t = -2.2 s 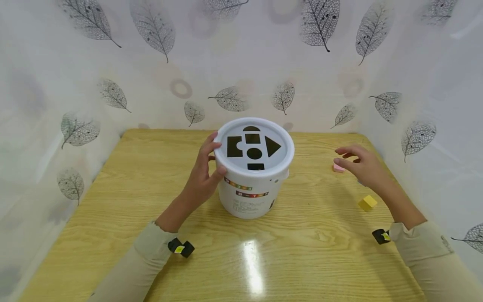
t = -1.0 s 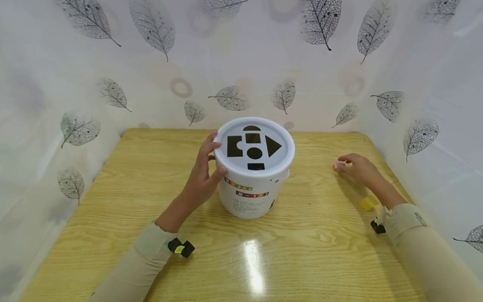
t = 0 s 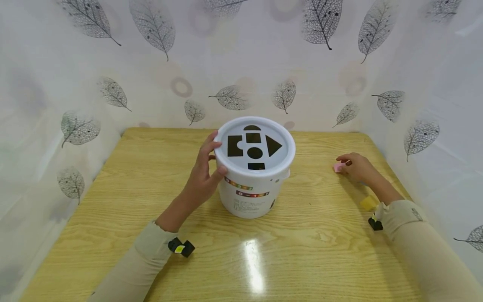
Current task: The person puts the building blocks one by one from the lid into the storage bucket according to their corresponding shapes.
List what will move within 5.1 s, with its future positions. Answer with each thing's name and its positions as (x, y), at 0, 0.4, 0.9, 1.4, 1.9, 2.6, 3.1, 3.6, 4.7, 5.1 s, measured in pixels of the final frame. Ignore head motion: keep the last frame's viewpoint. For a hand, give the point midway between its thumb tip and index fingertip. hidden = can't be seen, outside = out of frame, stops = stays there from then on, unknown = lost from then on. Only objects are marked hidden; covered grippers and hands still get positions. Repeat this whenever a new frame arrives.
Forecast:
pink semicircular block: (339, 167) (338, 167) (335, 162) (323, 149) (310, 131) (273, 121) (255, 120) (251, 124) hidden hidden
right hand: (338, 163) (339, 164) (333, 161) (320, 148) (307, 131) (269, 121) (250, 121) (247, 124) (318, 128) (343, 143)

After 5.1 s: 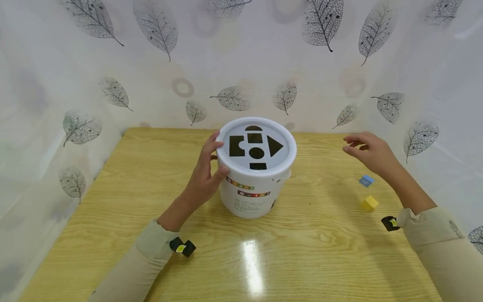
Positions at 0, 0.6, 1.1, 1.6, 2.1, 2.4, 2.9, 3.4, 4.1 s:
blue rectangular block: (366, 180) (366, 180) (366, 180) (366, 180) (365, 176) (356, 168) (334, 150) (306, 141) (273, 151)
right hand: (344, 144) (366, 168) (369, 178) (368, 178) (366, 173) (357, 165) (336, 148) (309, 139) (276, 151)

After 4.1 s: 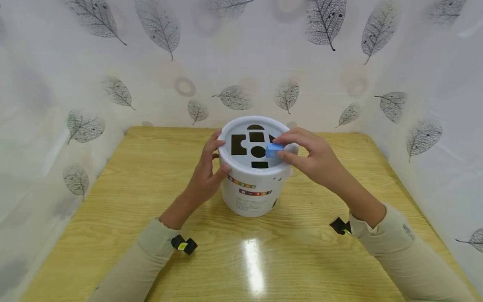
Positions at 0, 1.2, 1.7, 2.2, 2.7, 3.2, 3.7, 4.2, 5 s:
yellow cube block: (371, 203) (371, 203) (371, 203) (371, 203) (371, 203) (371, 203) (367, 200) (357, 180) (321, 144)
right hand: (278, 150) (273, 161) (332, 166) (369, 181) (377, 195) (372, 199) (368, 196) (358, 177) (321, 142)

